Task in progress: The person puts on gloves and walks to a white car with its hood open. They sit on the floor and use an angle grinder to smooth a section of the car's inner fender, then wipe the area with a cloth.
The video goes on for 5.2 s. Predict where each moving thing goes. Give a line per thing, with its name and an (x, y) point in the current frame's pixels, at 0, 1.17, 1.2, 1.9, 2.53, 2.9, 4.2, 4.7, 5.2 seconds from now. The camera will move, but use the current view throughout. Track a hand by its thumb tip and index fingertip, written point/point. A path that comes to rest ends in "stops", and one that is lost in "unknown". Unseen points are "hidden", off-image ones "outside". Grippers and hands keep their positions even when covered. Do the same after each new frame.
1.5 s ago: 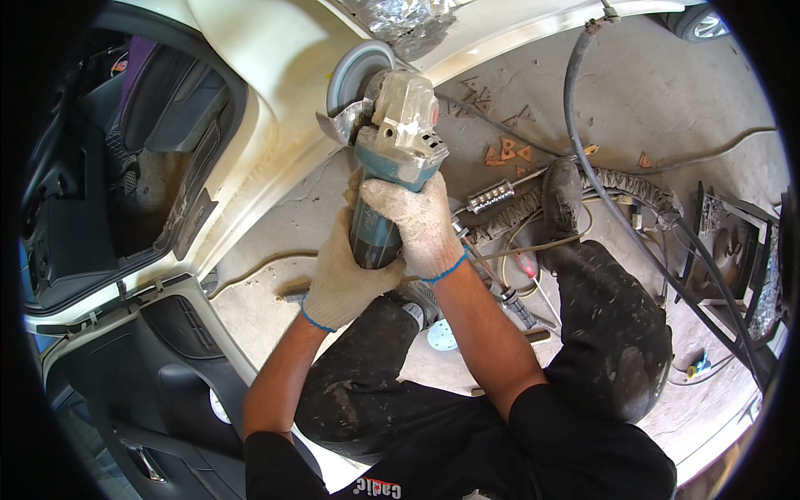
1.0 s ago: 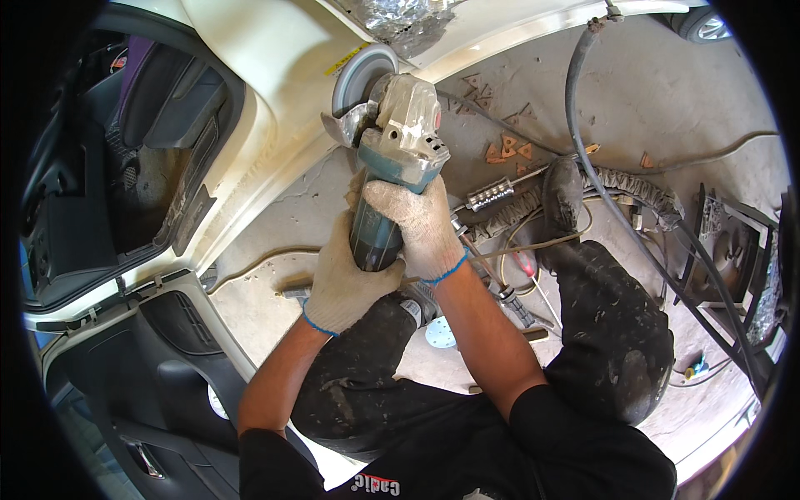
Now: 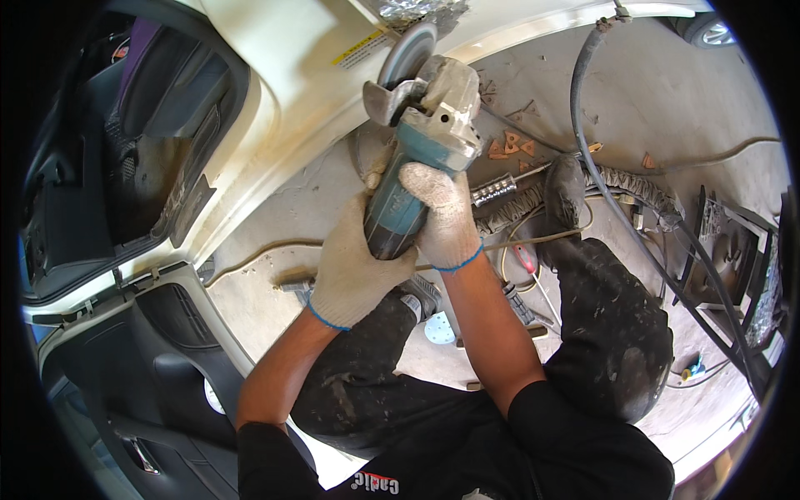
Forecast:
teal and silver angle grinder: (428, 141) (406, 149) (405, 150) (412, 146) (412, 148) (421, 143) (404, 142) stops
right hand: (406, 169)/(394, 141) (387, 175)/(377, 157) (385, 176)/(375, 158) (386, 174)/(380, 150) (388, 174)/(380, 150) (397, 170)/(388, 147) (375, 173)/(375, 145) (378, 173)/(377, 142) (376, 177)/(375, 152)

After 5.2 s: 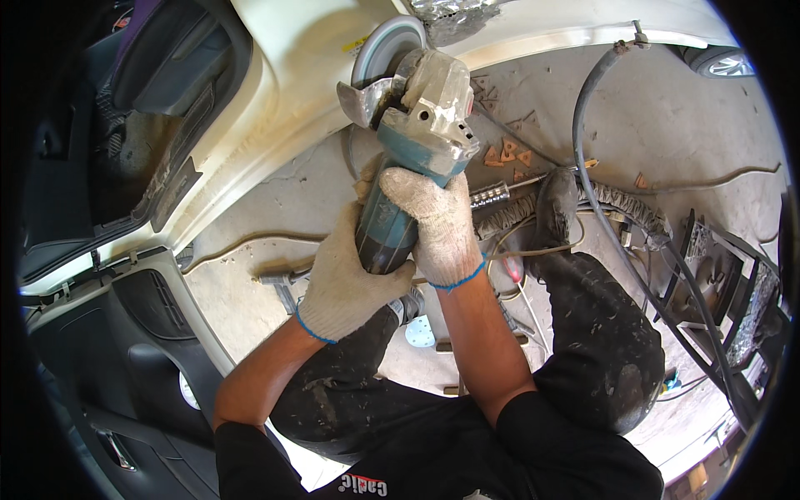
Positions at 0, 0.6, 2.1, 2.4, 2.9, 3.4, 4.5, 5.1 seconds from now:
teal and silver angle grinder: (415, 144) (410, 140) (398, 131) (406, 144) (418, 139) (407, 136) (413, 139) (414, 144)
right hand: (385, 176)/(382, 149) (377, 177)/(382, 136) (363, 172)/(370, 132) (373, 183)/(378, 146) (378, 177)/(381, 149) (370, 172)/(378, 134) (375, 177)/(380, 146) (379, 178)/(380, 156)

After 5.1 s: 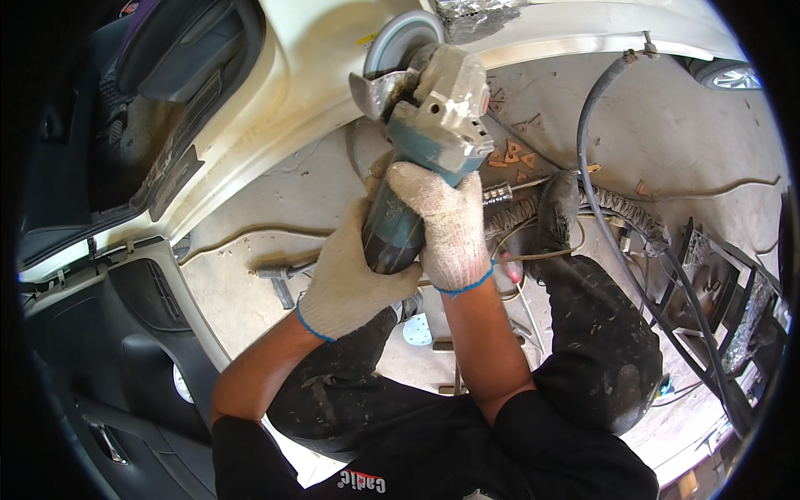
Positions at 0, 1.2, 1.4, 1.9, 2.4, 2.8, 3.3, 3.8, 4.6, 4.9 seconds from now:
teal and silver angle grinder: (426, 141) (429, 140) (429, 136) (427, 140) (428, 153) (433, 133) (429, 131) (483, 164) hidden (681, 374)
left hand: (419, 264)/(386, 211) (419, 259)/(386, 210) (418, 256)/(385, 208) (416, 260)/(380, 208) (414, 263)/(381, 213) (416, 248)/(384, 200) (415, 248)/(384, 200) (435, 289)/(401, 206) (638, 397)/(674, 361) (309, 298)/(301, 269)
right hand: (393, 173)/(392, 151) (395, 165)/(393, 145) (398, 163)/(395, 144) (398, 168)/(396, 139) (406, 178)/(395, 155) (408, 154)/(399, 136) (404, 153)/(396, 136) (438, 197)/(446, 152) unknown

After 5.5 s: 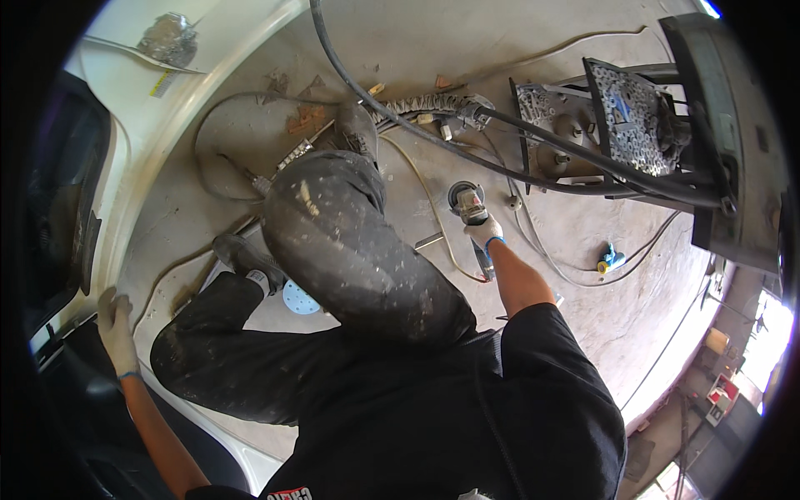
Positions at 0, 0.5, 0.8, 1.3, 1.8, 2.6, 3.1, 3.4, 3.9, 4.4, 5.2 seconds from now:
thin flat metal blade: (429, 240) (429, 240) (429, 240) (429, 240) (429, 240) (429, 240) (429, 240) (437, 222) hidden hidden (358, 201)
left hand: (119, 301)/(114, 291) (138, 306)/(133, 296) (140, 326)/(136, 317) (150, 315)/(148, 308) (157, 323)/(156, 316) (153, 341)/(151, 335) (214, 279)/(216, 269) (245, 285)/(249, 273) (296, 307)/(296, 296) (333, 289)/(332, 283) (355, 231)/(356, 227)
right hand: (465, 230)/(475, 219) (437, 260)/(438, 245) (428, 253)/(426, 247) (431, 258)/(426, 249) (438, 258)/(428, 246) (433, 258)/(428, 255) (444, 224)/(448, 211) (437, 228)/(444, 220) (502, 256)/(507, 251) (533, 244)/(538, 241) (558, 236)/(563, 239)

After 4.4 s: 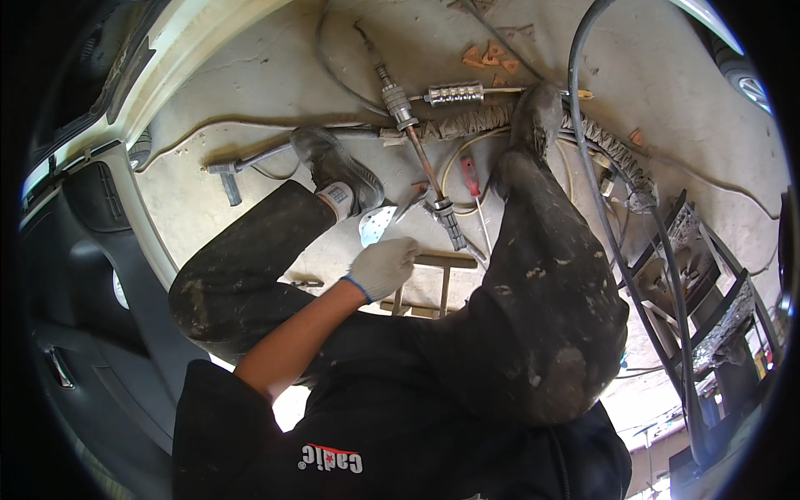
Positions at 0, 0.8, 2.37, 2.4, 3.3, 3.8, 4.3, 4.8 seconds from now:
thin flat metal blade: hidden (481, 167) (321, 363) (309, 377) outside outside outside outside
left hand: (409, 262)/(412, 253) (459, 201)/(460, 197) (327, 136)/(437, 78) (222, 144)/(387, 66) outside outside outside outside
right hand: (587, 335)/(590, 335) (607, 349)/(607, 352) (467, 333)/(468, 163) (243, 307)/(271, 185) outside outside outside outside

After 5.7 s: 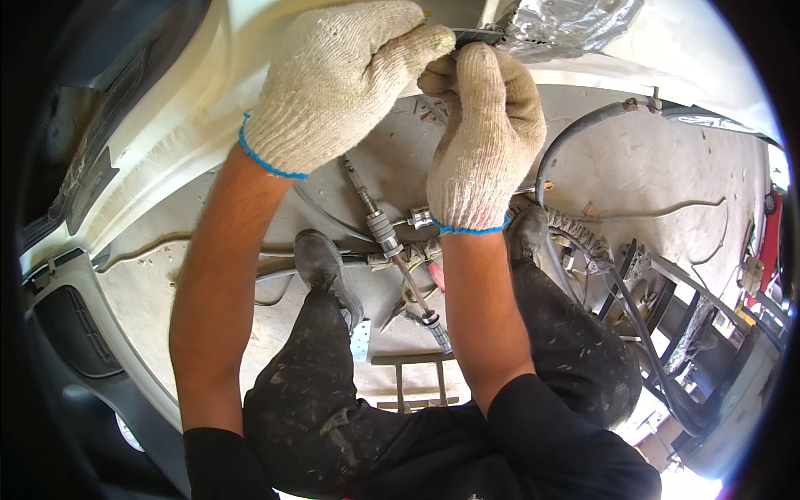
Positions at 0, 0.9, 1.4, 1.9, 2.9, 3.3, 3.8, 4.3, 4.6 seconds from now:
thin flat metal blade: (465, 36) (453, 46) (458, 39) (457, 37) (437, 50) (435, 48) (428, 61) (457, 48) (451, 43)
left hand: (429, 43)/(410, 43) (425, 54)/(408, 66) (428, 50)/(417, 61) (430, 47)/(413, 55) (417, 56)/(412, 81) (402, 50)/(409, 74) (402, 61)/(404, 96) (402, 53)/(412, 82) (400, 46)/(410, 74)
right hand: (472, 55)/(464, 50) (462, 62)/(459, 60) (467, 56)/(461, 62) (468, 52)/(459, 58) (463, 46)/(445, 67) (470, 38)/(445, 66) (455, 50)/(437, 77) (454, 55)/(451, 73) (446, 59)/(447, 78)

